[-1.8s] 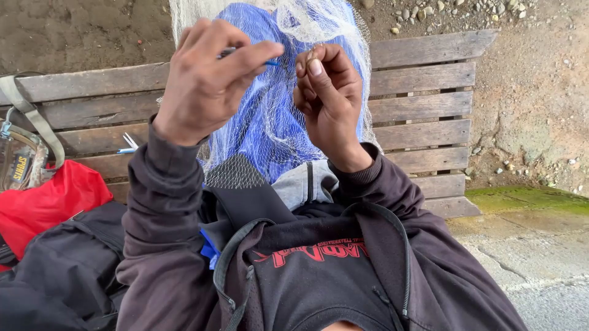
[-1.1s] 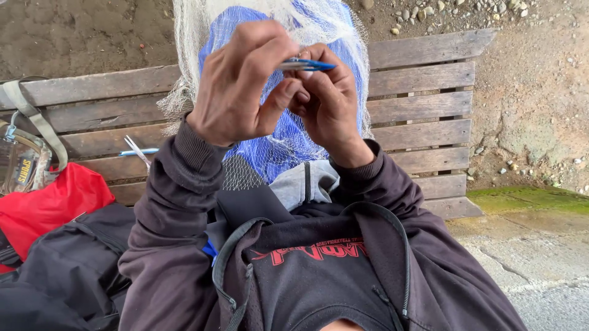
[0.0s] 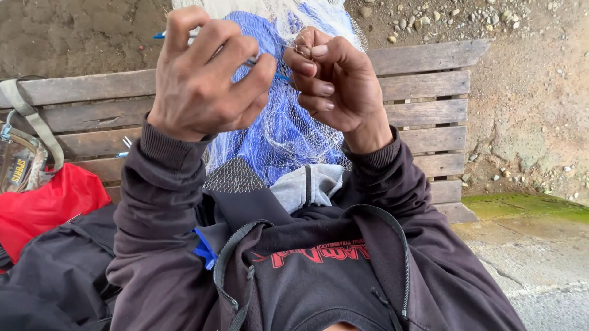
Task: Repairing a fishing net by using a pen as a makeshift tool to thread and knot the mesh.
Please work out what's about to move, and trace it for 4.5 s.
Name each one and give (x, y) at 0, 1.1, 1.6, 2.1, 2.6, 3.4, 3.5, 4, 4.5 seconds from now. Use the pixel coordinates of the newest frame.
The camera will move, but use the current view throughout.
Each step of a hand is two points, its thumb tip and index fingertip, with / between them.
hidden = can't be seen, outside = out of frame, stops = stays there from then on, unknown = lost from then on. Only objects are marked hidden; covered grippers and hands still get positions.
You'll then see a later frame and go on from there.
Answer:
blue pen-like netting needle wound with white thread: (225, 53) (197, 47) (171, 85) (199, 164) (241, 139) (255, 132) (249, 132) (254, 71) (296, 80)
white mesh fishing net: (279, 97) (266, 93) (266, 94) (261, 93) (262, 95) (261, 91) (261, 91) (272, 91) (273, 89)
left hand: (261, 67)/(266, 62) (247, 62)/(253, 59) (224, 82)/(238, 86) (228, 150)/(243, 143) (261, 143)/(273, 128) (275, 127)/(294, 107) (273, 125)/(288, 107) (274, 71)/(275, 55) (313, 97)/(304, 66)
right hand: (312, 54)/(309, 48) (292, 50)/(296, 45) (295, 55)/(295, 49) (279, 66)/(282, 65) (281, 77)/(286, 78) (294, 57)/(294, 57) (310, 52)/(310, 51) (341, 71)/(338, 75) (332, 75)/(331, 78)

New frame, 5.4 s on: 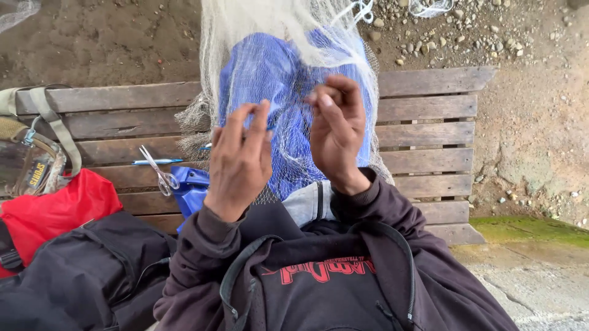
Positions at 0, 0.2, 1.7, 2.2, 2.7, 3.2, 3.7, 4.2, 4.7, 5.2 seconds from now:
blue pen-like netting needle wound with white thread: (242, 138) (251, 140) (253, 171) (253, 160) (252, 156) (249, 147) (251, 100) (294, 77) (321, 62) (247, 83)
white mesh fishing net: (283, 101) (282, 101) (277, 106) (280, 106) (284, 107) (286, 108) (289, 107) stops
left hand: (261, 130)/(269, 103) (272, 135)/(286, 115) (273, 164)/(283, 152) (272, 157)/(277, 141) (272, 151)/(274, 134) (260, 144)/(270, 132) (270, 97)/(277, 85) (307, 75)/(308, 82) (347, 69)/(345, 72) (287, 93)/(297, 98)
right hand: (324, 98)/(330, 79) (349, 105)/(357, 83) (321, 94)/(319, 94) (316, 84)/(318, 83) (317, 83)/(321, 82) (325, 76)/(328, 76) (329, 77)/(335, 79) (333, 79)/(336, 82) (318, 65)/(327, 64) (321, 57)/(328, 57)

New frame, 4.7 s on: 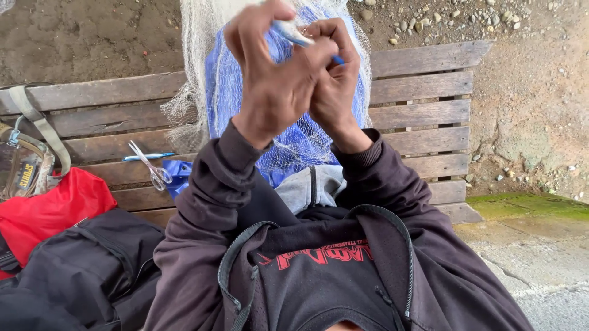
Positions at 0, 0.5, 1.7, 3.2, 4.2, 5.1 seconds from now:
blue pen-like netting needle wound with white thread: (300, 39) (222, 66) hidden (242, 153) (223, 122) (276, 75)
left hand: (328, 46)/(326, 49) (265, 74)/(278, 79) (239, 122)/(224, 83) (261, 131)/(273, 112) (222, 110)/(237, 107) (296, 77)/(293, 75)
right hand: (298, 43)/(308, 42) (300, 34)/(308, 34) (277, 44)/(278, 47) (283, 80)/(285, 82) (304, 72)/(310, 73) (314, 83)/(319, 81)

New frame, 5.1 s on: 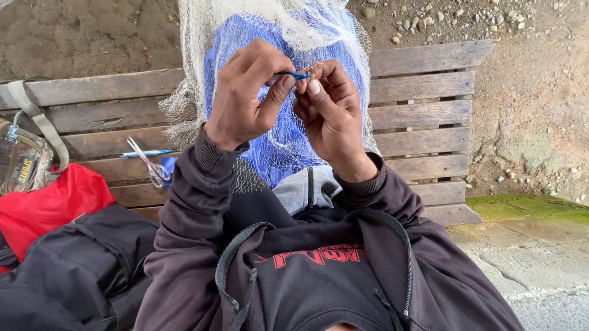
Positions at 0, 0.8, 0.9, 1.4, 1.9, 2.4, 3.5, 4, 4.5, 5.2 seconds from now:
blue pen-like netting needle wound with white thread: (271, 74) (252, 112) (209, 82) (256, 99) (210, 182) (231, 146) (243, 136) (188, 130) (188, 104) (261, 73)
left hand: (292, 77)/(289, 75) (285, 114)/(297, 118) (269, 87)/(262, 84) (318, 126)/(286, 91) (209, 185)/(223, 144) (255, 132)/(272, 108) (270, 126)/(286, 111) (193, 121)/(191, 90) (212, 109)/(219, 113) (272, 75)/(271, 77)
right hand: (310, 82)/(316, 81) (299, 54)/(305, 54) (298, 59)/(304, 55) (289, 63)/(293, 59) (280, 48)/(285, 52) (279, 60)/(283, 61) (288, 75)/(291, 75) (309, 69)/(315, 70) (342, 63)/(347, 65) (323, 77)/(328, 76)

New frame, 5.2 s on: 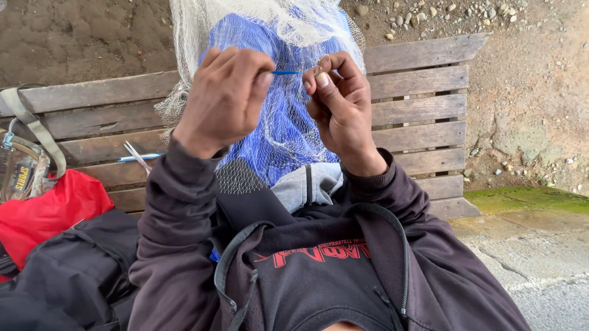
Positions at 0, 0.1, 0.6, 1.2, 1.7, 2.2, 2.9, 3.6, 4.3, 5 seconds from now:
blue pen-like netting needle wound with white thread: (256, 72) (269, 65) (296, 62) (255, 122) (107, 106) (247, 63) (228, 88) (168, 117) (236, 193) (237, 205)
left hand: (267, 74)/(266, 76) (283, 66)/(281, 68) (333, 65)/(326, 54) (279, 130)/(287, 130) (7, 140)/(47, 139) (274, 64)/(265, 63) (261, 61)/(270, 49) (219, 113)/(237, 108) (255, 194)/(281, 192) (272, 199)/(289, 201)
right hand: (317, 74)/(322, 73) (318, 73)/(321, 74) (309, 66)/(309, 66) (302, 72)/(305, 70) (326, 69)/(324, 64) (327, 67)/(323, 62) (310, 51)/(310, 49) (310, 48)/(314, 50) (312, 46)/(313, 50) (316, 45)/(319, 48)

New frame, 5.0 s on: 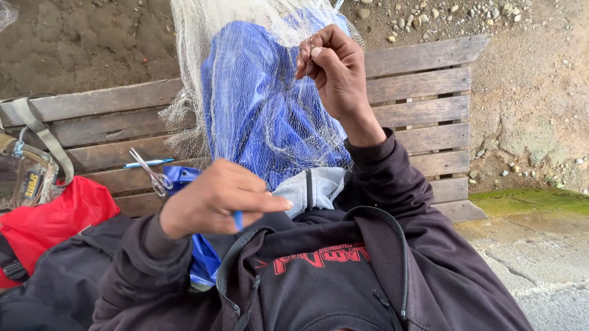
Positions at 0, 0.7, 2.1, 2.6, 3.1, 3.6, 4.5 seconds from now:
blue pen-like netting needle wound with white thread: (236, 211) hidden (282, 76) (321, 79) (284, 97) (260, 73) (284, 71)
left hand: (271, 206)/(287, 208) (259, 169)/(262, 168) (309, 76)/(316, 68) (340, 109)/(325, 74) (319, 134)/(314, 148) (240, 88)/(239, 76) (264, 97)/(268, 86)
right hand: (313, 53)/(316, 55) (275, 86)/(277, 89) (346, 78)/(347, 80) (343, 83)/(343, 78) (310, 70)/(304, 76) (285, 79)/(283, 81) (301, 67)/(298, 69)

